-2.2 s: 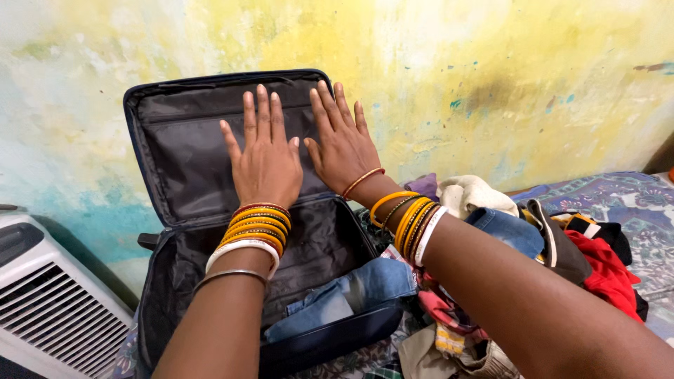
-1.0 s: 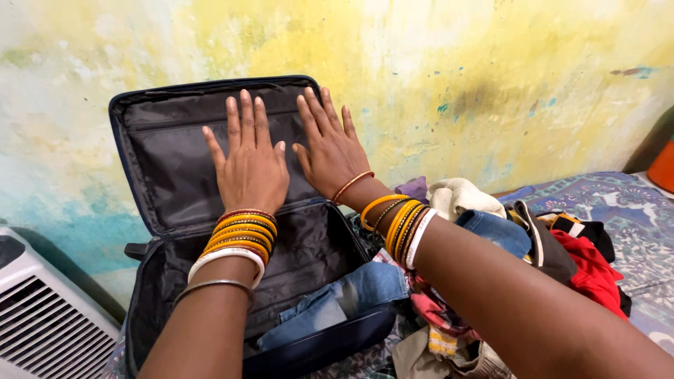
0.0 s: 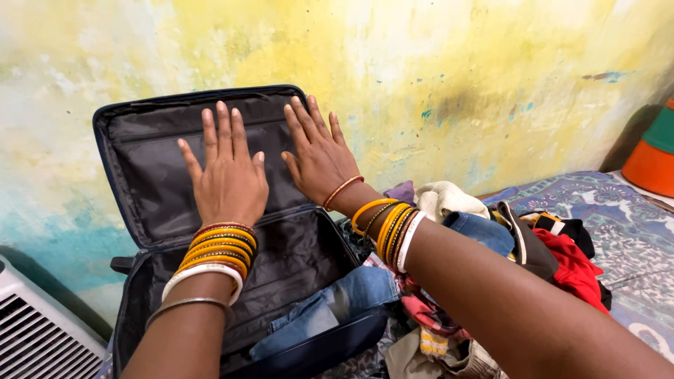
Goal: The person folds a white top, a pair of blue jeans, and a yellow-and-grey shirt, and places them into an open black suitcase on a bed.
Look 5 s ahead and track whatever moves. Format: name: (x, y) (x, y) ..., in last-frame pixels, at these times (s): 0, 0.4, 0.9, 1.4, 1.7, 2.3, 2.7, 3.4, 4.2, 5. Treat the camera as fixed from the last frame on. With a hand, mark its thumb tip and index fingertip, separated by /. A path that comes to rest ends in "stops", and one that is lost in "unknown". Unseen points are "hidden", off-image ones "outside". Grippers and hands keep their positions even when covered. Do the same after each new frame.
white top: (448, 201) (448, 201) (448, 201) (448, 201) (448, 201) (448, 201) (438, 209) (390, 202) (288, 190) (266, 189)
left hand: (261, 154)/(233, 110) (258, 151)/(228, 108) (268, 157)/(240, 115) (330, 183)/(310, 150) (364, 204)/(349, 181) (423, 232)/(410, 209) (436, 244)/(428, 231) (370, 170)/(353, 171) (235, 157)/(187, 167) (244, 146)/(223, 118)
right hand: (285, 156)/(289, 105) (286, 155)/(290, 104) (287, 159)/(293, 108) (342, 184)/(349, 144) (385, 199)/(381, 176) (433, 222)/(430, 208) (437, 231)/(437, 214) (400, 129)/(406, 130) (292, 140)/(288, 130) (298, 180)/(304, 171)

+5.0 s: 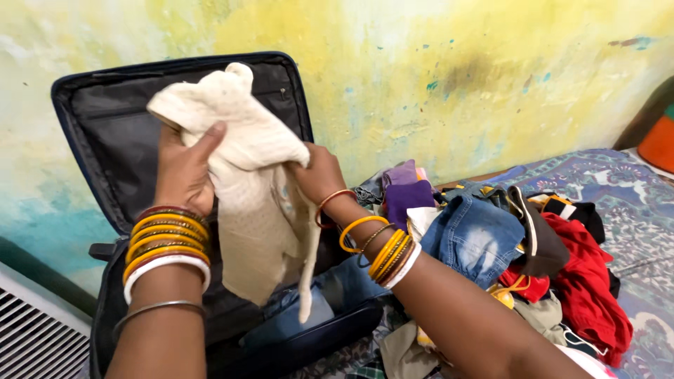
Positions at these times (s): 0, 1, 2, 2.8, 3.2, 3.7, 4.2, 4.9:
white top: (247, 174) (311, 217) (296, 198) (294, 207) (300, 213) (305, 211) (300, 208) (284, 199)
left hand: (219, 126)/(193, 94) (287, 199)/(281, 194) (253, 173)/(265, 162) (267, 170)/(263, 161) (263, 185)/(262, 164) (285, 179)/(264, 163) (278, 167)/(256, 161) (267, 136)/(275, 141)
right hand: (285, 161)/(292, 151) (300, 140)/(300, 137) (318, 156)/(309, 153) (320, 134)/(309, 129) (319, 173)/(317, 160) (314, 156)/(324, 144) (308, 169)/(319, 153) (288, 171)/(296, 136)

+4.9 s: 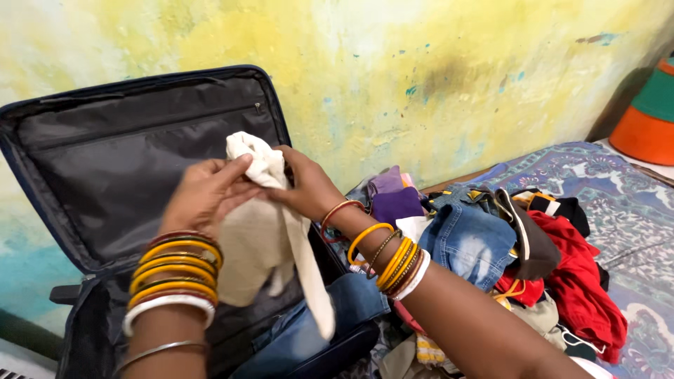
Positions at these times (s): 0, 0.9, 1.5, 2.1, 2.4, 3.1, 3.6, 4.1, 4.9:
white top: (263, 221) (246, 248) (252, 235) (248, 232) (259, 229) (276, 225) (269, 228) (281, 217) (275, 198)
left hand: (238, 157)/(248, 161) (224, 199)/(221, 174) (220, 186)/(218, 167) (232, 175)/(217, 151) (233, 168)/(209, 147) (245, 164)/(213, 155) (240, 153)/(212, 147) (266, 203)/(266, 170) (264, 173)/(239, 156)
right hand: (265, 191)/(271, 154) (266, 218)/(250, 196) (284, 167)/(283, 154) (291, 182)/(289, 159) (281, 173)/(288, 150) (280, 164)/(293, 152) (274, 176)/(284, 163) (271, 177)/(274, 152) (276, 178)/(283, 152)

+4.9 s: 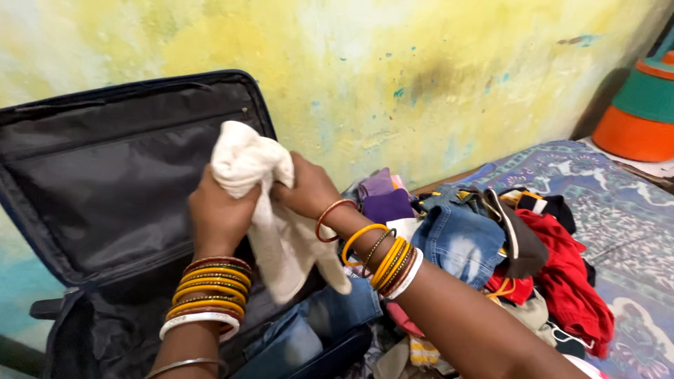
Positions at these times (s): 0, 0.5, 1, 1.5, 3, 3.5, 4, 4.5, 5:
white top: (272, 205) (274, 226) (279, 236) (211, 184) (148, 210) (198, 200) (226, 210) (216, 206) (237, 224)
left hand: (261, 181)/(236, 164) (248, 171)/(243, 163) (261, 213)/(265, 205) (219, 187)/(207, 174) (150, 207)/(140, 208) (173, 201)/(201, 194) (193, 204)/(234, 200) (231, 222)/(216, 201) (209, 219)/(230, 217)
right hand: (273, 185)/(280, 160) (277, 182)/(268, 170) (277, 175)/(275, 171) (272, 185)/(275, 204) (246, 202)/(257, 210) (275, 175)/(270, 208) (274, 190)/(257, 200) (259, 192)/(239, 212) (257, 209)/(271, 200)

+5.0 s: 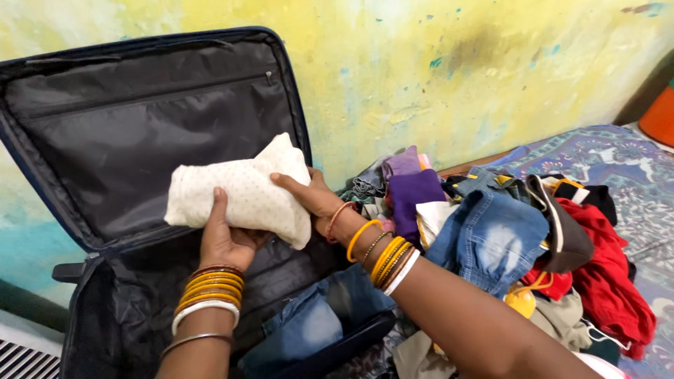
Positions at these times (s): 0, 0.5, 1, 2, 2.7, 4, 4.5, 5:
white top: (247, 195) (258, 195) (278, 213) (278, 214) (256, 262) stops
small blue jeans with printed leg: (316, 316) (316, 316) (316, 316) (316, 316) (316, 316) (301, 222) (289, 253) (316, 230)
left hand: (218, 187)/(240, 187) (225, 222)/(235, 222) (249, 259)/(254, 257) (283, 288)/(264, 271) (310, 329)/(303, 299) (268, 190)/(247, 157) (274, 179)/(261, 159) (280, 163)/(260, 145)
right hand: (271, 179)/(284, 171) (296, 213)/(302, 192) (304, 241)/(304, 222) (292, 271)/(285, 242) (304, 289)/(299, 260) (286, 148)/(289, 146) (284, 173)/(285, 157) (333, 131)/(343, 125)

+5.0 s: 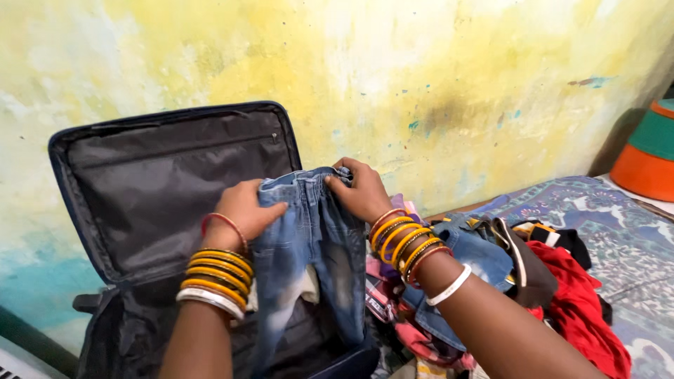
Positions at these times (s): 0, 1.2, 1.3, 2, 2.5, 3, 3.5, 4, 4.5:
small blue jeans with printed leg: (309, 253) (305, 234) (308, 237) (287, 229) (294, 218) (309, 235) (287, 227) (303, 235) (309, 232)
left hand: (284, 205)/(270, 191) (257, 175)/(253, 175) (259, 183)/(246, 171) (254, 189)/(260, 183) (251, 194)/(258, 186) (280, 203)/(270, 182) (245, 188)/(239, 169) (225, 185)/(238, 180) (264, 198)/(273, 201)
right hand: (326, 180)/(334, 175) (307, 181)/(302, 164) (308, 178)/(302, 163) (308, 232)/(294, 225) (309, 207)/(296, 202) (306, 205)/(300, 185) (313, 234)/(299, 228) (306, 198)/(293, 203) (323, 176)/(314, 179)

